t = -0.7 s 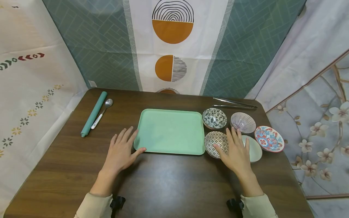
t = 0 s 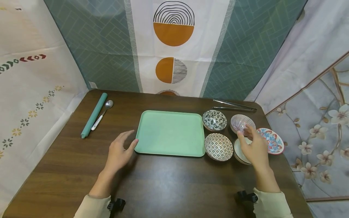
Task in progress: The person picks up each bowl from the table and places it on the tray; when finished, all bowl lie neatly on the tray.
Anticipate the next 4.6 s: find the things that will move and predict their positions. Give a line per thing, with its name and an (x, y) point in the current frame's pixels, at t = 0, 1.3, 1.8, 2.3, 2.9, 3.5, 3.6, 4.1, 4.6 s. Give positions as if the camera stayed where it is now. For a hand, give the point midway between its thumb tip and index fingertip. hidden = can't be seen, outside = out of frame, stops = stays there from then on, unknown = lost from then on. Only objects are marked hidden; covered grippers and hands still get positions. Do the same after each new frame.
red and blue floral bowl: (270, 141) (270, 141) (269, 142) (269, 142) (269, 125) (235, 113) (231, 113) (209, 112) (189, 114)
left hand: (134, 136) (135, 142) (135, 142) (134, 145) stops
right hand: (242, 129) (279, 145) (279, 151) (284, 150) (283, 132) (248, 115) (243, 114) (221, 112) (199, 112)

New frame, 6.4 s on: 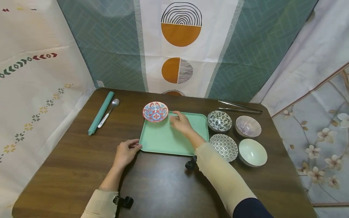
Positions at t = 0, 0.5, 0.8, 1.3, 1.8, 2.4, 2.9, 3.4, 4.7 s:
plain cream bowl with dark rim: (252, 153) (252, 153) (252, 153) (252, 153) (252, 153) (252, 153) (252, 154) (253, 153) (233, 130)
right hand: (170, 114) (178, 117) (185, 120) (210, 125) (244, 132) (263, 144) (262, 149) (264, 151) (244, 126)

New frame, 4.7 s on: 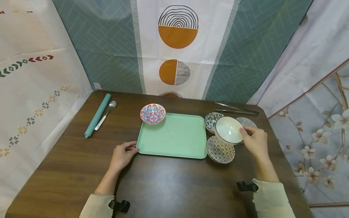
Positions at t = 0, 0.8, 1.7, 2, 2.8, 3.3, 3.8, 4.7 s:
plain cream bowl with dark rim: (230, 131) (193, 129) (157, 136) (149, 137) stops
right hand: (240, 128) (202, 126) (165, 134) (158, 133) (177, 126) (208, 117) (232, 120) (257, 125)

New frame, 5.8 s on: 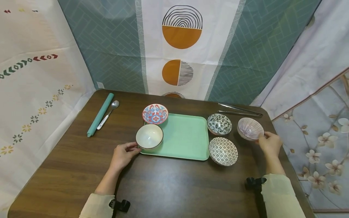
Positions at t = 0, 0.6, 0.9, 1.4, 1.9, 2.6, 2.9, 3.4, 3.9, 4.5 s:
purple striped bowl: (250, 130) (243, 121) (233, 120) (210, 120) (190, 122) (177, 128) stops
right hand: (261, 133) (255, 122) (244, 120) (220, 119) (200, 120) (186, 129) (184, 127) (190, 123) (210, 117) (229, 118)

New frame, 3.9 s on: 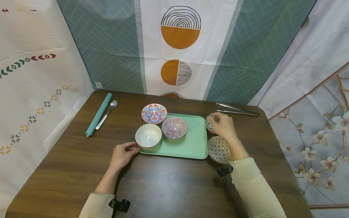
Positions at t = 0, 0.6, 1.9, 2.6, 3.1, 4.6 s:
dark green leaf-patterned bowl: (218, 124) (218, 124) (216, 117) (199, 118) stops
right hand: (209, 116) (227, 117) (224, 118) (206, 119) (207, 117) (224, 140)

